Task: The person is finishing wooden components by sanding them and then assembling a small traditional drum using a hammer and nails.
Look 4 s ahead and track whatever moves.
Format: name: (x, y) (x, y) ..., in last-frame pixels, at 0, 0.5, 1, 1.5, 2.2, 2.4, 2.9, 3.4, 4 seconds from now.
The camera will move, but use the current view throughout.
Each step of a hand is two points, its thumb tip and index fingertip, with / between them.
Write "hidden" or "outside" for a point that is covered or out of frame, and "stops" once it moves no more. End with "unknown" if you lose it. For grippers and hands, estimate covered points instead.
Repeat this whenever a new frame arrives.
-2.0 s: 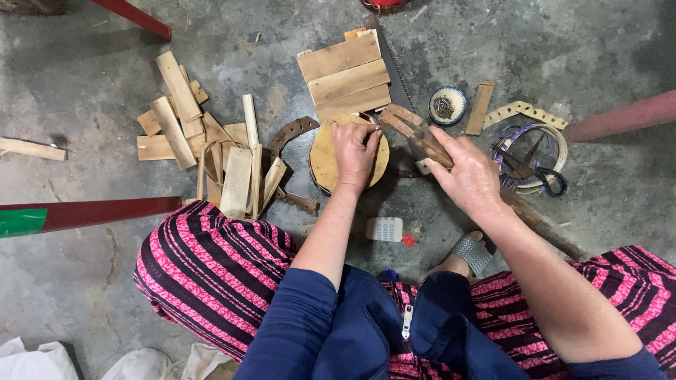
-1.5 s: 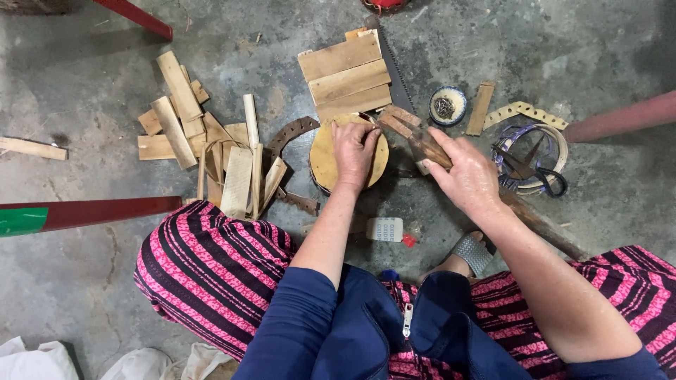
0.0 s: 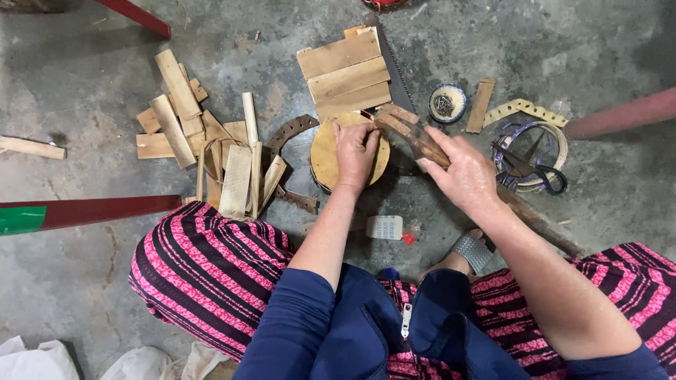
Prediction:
claw hammer with wooden handle: (437, 154) (437, 157) (439, 151) (433, 155) (451, 145) (448, 148) (445, 150) (436, 155) (431, 157)
right hand: (424, 166)/(428, 130) (425, 168)/(429, 133) (425, 160)/(432, 127) (422, 165)/(426, 130) (435, 155)/(445, 118) (432, 157)/(441, 121) (430, 160)/(437, 125) (420, 166)/(426, 130) (420, 166)/(422, 132)

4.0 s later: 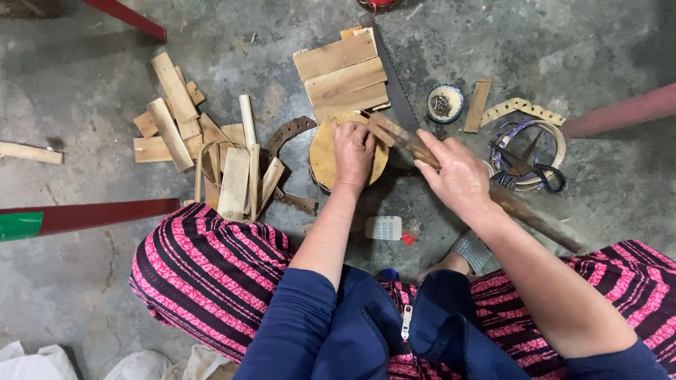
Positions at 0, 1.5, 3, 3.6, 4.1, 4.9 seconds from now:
claw hammer with wooden handle: (430, 158) (488, 130) (500, 187) stops
left hand: (375, 134)/(370, 135) (380, 131)/(375, 128) (105, 218)/(117, 212) (190, 212)/(193, 214) (54, 240)/(51, 237) outside
right hand: (419, 167)/(421, 133) (476, 147)/(496, 123) (377, 164)/(383, 134) (344, 173)/(340, 148) (349, 169)/(342, 147) (344, 168)/(336, 145)

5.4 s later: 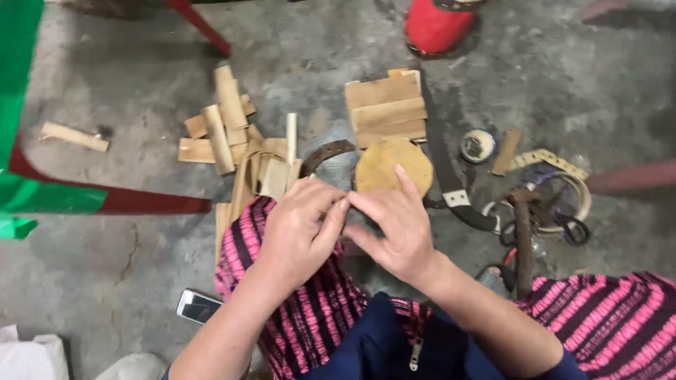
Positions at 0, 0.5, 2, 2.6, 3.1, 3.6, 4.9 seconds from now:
left hand: (341, 201)/(348, 210) (377, 172)/(379, 139) (244, 315)/(221, 302) (251, 318)/(229, 299) (257, 289)/(238, 278) (237, 264)/(231, 257) unknown
right hand: (344, 224)/(352, 195) (504, 145)/(500, 143) (381, 210)/(381, 183) stops

